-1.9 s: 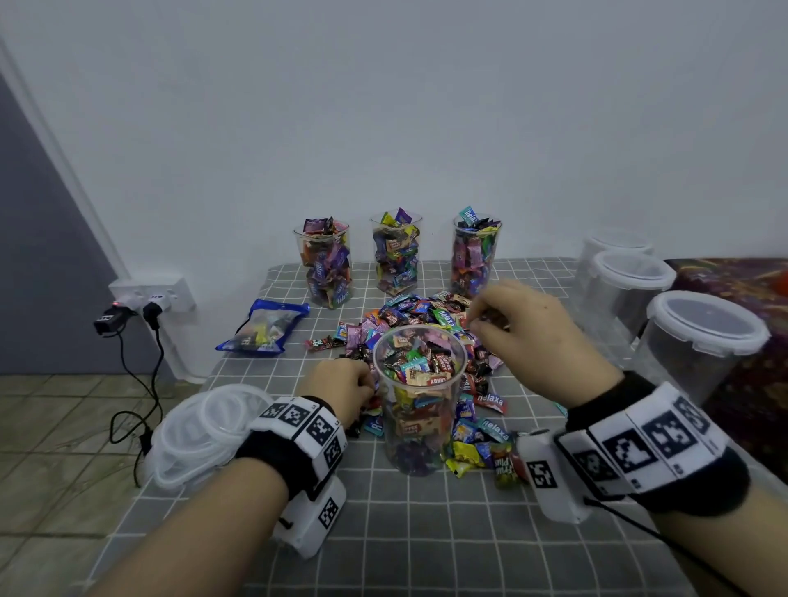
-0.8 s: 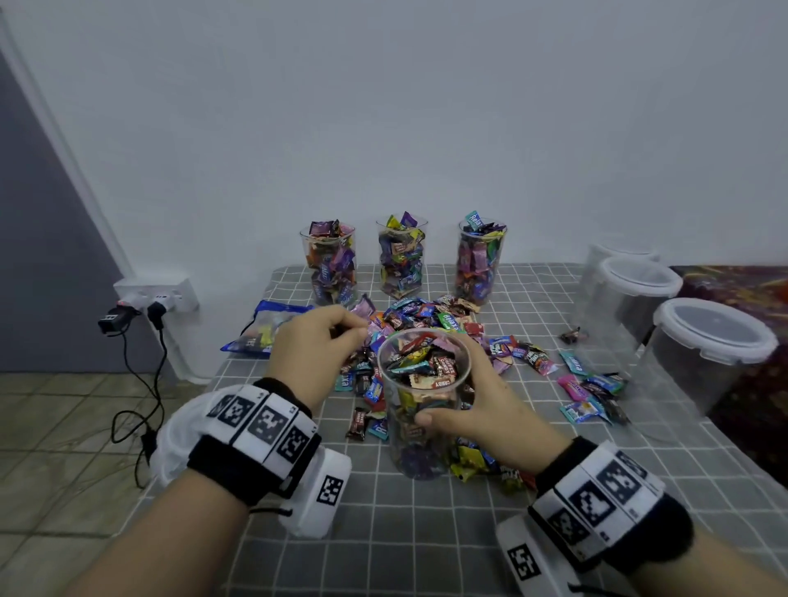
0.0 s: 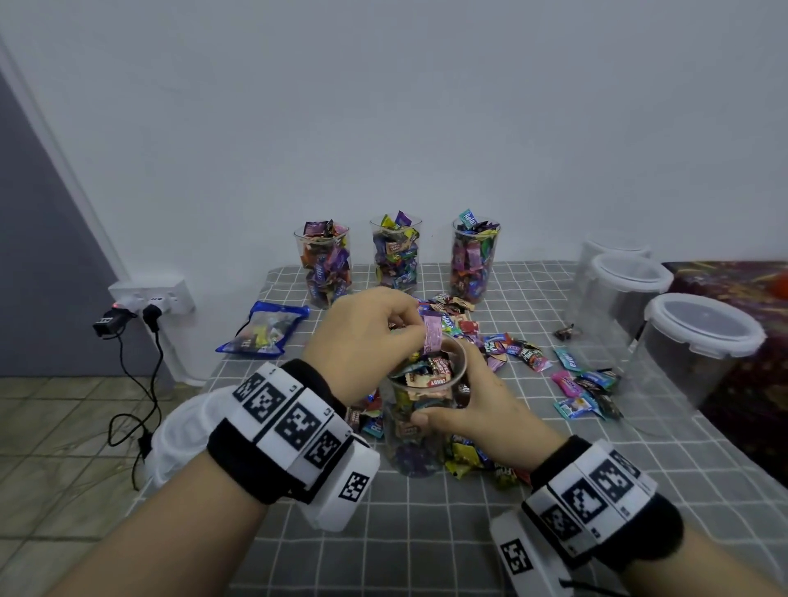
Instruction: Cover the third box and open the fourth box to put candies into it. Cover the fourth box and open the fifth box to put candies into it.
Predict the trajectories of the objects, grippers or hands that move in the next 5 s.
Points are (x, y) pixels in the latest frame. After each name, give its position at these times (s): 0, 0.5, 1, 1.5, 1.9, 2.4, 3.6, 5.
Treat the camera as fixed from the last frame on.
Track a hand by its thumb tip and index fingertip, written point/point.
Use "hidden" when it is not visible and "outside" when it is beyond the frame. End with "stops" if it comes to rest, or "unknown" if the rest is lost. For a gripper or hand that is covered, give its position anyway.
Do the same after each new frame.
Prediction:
clear plastic container of candies: (419, 410) (419, 414) (419, 413) (418, 402) (421, 399) (423, 375) (506, 280) (508, 291)
handful of candies with pink wrapper: (431, 336) (444, 352) (434, 355) (434, 355) (434, 355) hidden hidden hidden
left hand: (417, 325)/(422, 334) (443, 345)/(441, 359) (434, 321)/(444, 317) (429, 358)/(392, 312) (444, 393)/(409, 325) (443, 361)/(418, 305) (523, 267)/(487, 236) (644, 243)/(593, 228)
right hand: (409, 413)/(425, 336) (412, 414)/(426, 337) (413, 412)/(428, 334) (461, 406)/(479, 359) (462, 426)/(489, 384) (462, 428)/(490, 384) (471, 422)/(497, 382) (596, 475)/(616, 461)

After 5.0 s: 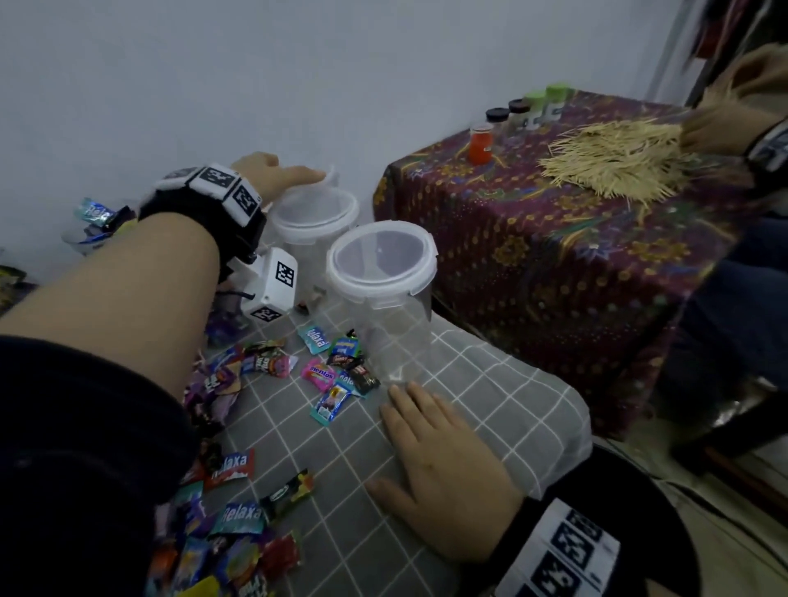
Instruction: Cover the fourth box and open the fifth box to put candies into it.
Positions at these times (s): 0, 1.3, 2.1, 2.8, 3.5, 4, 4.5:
clear plastic container: (281, 215) (63, 307) outside outside outside outside outside
round white plastic lid: (308, 180) outside outside outside outside outside outside
left hand: (322, 167)/(273, 162) outside outside outside outside outside outside
right hand: (371, 478)/(396, 426) (358, 510)/(369, 403) outside/(280, 475) unknown

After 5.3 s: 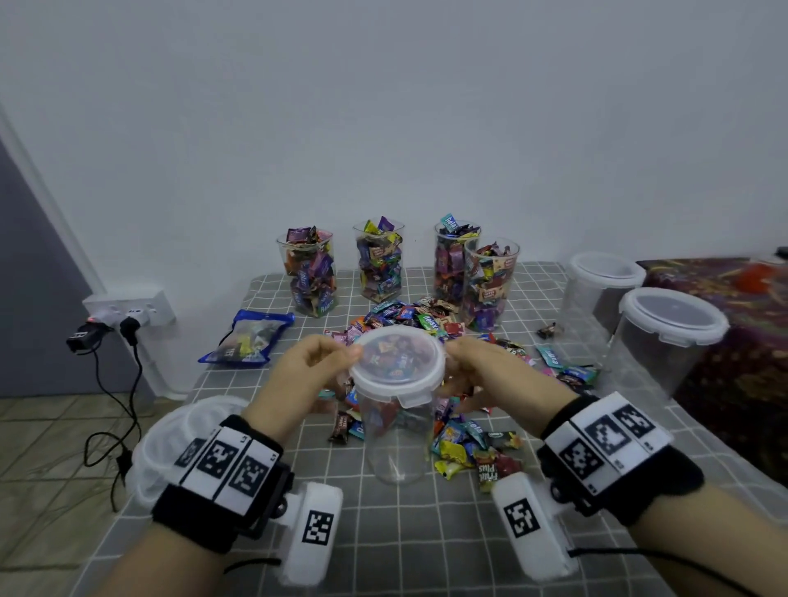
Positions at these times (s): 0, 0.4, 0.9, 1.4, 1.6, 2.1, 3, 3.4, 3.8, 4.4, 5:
round white plastic lid: (398, 359) (395, 360) (417, 354) (373, 305) (272, 339) (243, 419) (214, 406) stops
pile of wrapped candies: (421, 322) (421, 322) (421, 322) (421, 322) (421, 322) (421, 322) (409, 333) (406, 318) (405, 312) (401, 312) (392, 322)
handful of wrapped candies: hidden hidden hidden hidden hidden hidden hidden hidden hidden (437, 350) (448, 333)
left hand: (364, 346)/(352, 353) (394, 317)/(391, 349) (455, 401)/(415, 320) (391, 334)/(372, 276) (306, 371)/(284, 313) (264, 438)/(250, 378) (361, 426)/(355, 353) (375, 390)/(369, 325) (387, 384)/(388, 340) (364, 363)/(358, 368) (366, 329)/(364, 320)
right hand: (436, 348)/(430, 365) (398, 427)/(397, 360) (393, 425)/(393, 348) (384, 428)/(399, 344) (383, 427)/(398, 346) (388, 426)/(404, 362) (475, 469)/(443, 364) (445, 428)/(421, 339) (425, 412)/(408, 348) (434, 370)/(426, 369) (448, 343)/(434, 330)

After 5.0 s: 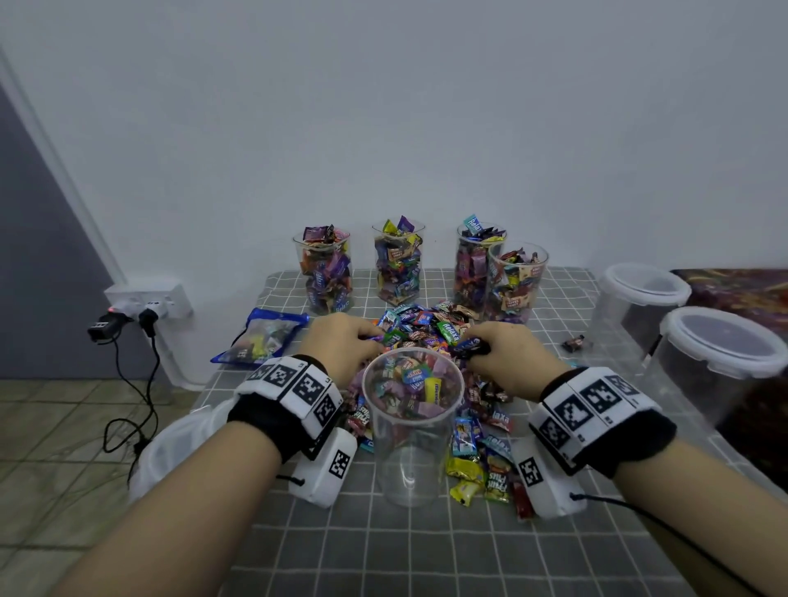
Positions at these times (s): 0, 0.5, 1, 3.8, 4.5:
pile of wrapped candies: (421, 337) (421, 337) (421, 337) (435, 345) (381, 347)
handful of wrapped candies: (469, 347) (450, 323) (420, 374) (412, 477) (412, 477)
handful of wrapped candies: hidden hidden hidden (461, 422) (469, 406)
left hand: (381, 338)/(380, 328) (375, 321)/(377, 316) (369, 330)/(369, 319) (390, 409)/(387, 395) (370, 402)/(370, 414)
right hand: (469, 357)/(454, 342) (447, 338)/(431, 330) (419, 382)/(401, 359) (461, 454)/(430, 397) (475, 405)/(455, 398)

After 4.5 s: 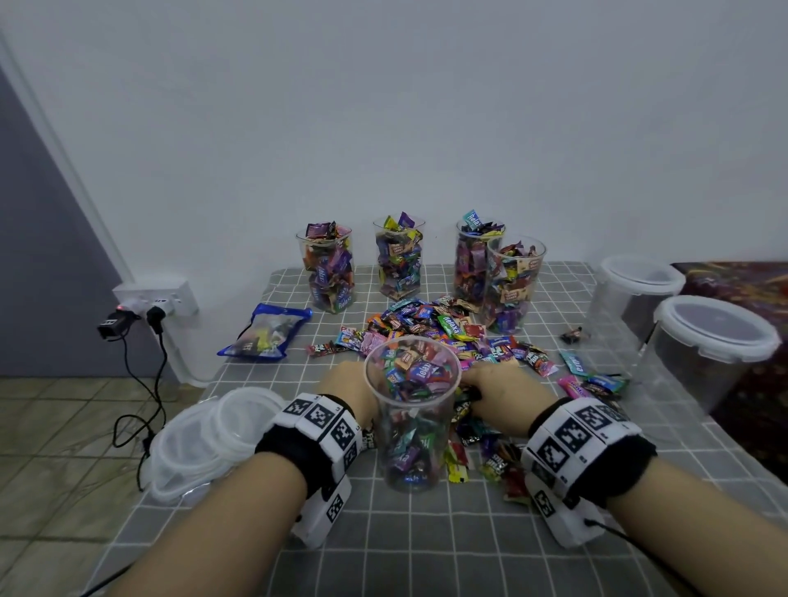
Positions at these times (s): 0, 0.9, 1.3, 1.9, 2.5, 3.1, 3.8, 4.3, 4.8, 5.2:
handful of wrapped candies: (468, 395) (429, 328) (409, 351) (410, 444) hidden hidden hidden hidden hidden hidden
handful of wrapped candies: hidden hidden hidden (360, 359) (427, 345) (418, 361) (412, 436) hidden hidden hidden
handful of candies with yellow wrapper: hidden hidden hidden hidden hidden hidden hidden (467, 437) (466, 419) (467, 408)
left hand: (372, 393)/(372, 404) (369, 357)/(369, 366) (374, 361)/(368, 375) (362, 347)/(366, 347) (412, 337)/(420, 334) (427, 353)/(446, 322) (375, 405)/(365, 336) (381, 443)/(382, 382) (373, 415)/(371, 406) (375, 400)/(375, 407)
right hand: (474, 394)/(455, 387) (418, 330)/(402, 326) (392, 357)/(382, 335) (394, 409)/(421, 328) (391, 408)/(418, 334) (396, 412)/(415, 329) (537, 482)/(499, 372) (486, 473)/(448, 377) (470, 431)/(443, 392) (470, 407)/(459, 400)

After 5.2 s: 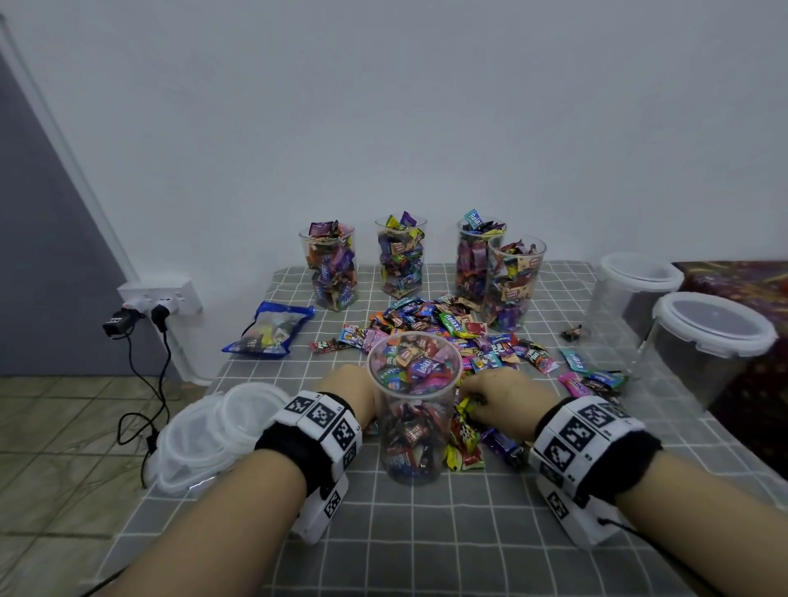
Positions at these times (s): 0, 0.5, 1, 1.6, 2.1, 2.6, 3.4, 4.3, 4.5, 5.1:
pile of wrapped candies: (437, 332) (437, 332) (437, 332) (437, 332) (437, 332) (437, 332) (437, 332) (437, 332) (451, 339) (446, 333)
handful of candies with yellow wrapper: (468, 404) (485, 372) (474, 293) (411, 359) (408, 434) (408, 434) hidden hidden hidden hidden
left hand: (378, 396)/(377, 402) (375, 361)/(375, 362) (385, 356)/(381, 353) (387, 363)/(386, 354) (393, 362)/(383, 357) (363, 322)/(367, 311) (432, 350)/(447, 327) (360, 328)/(342, 324) (363, 336)/(345, 332) (368, 349)/(347, 333)
right hand: (471, 402)/(460, 395) (477, 374)/(471, 360) (458, 299)/(449, 285) (393, 359)/(375, 333) (405, 404)/(422, 316) (403, 399)/(423, 323) (401, 398)/(413, 331) (532, 364)/(584, 363) (517, 366)/(561, 372) (516, 320)/(545, 323)

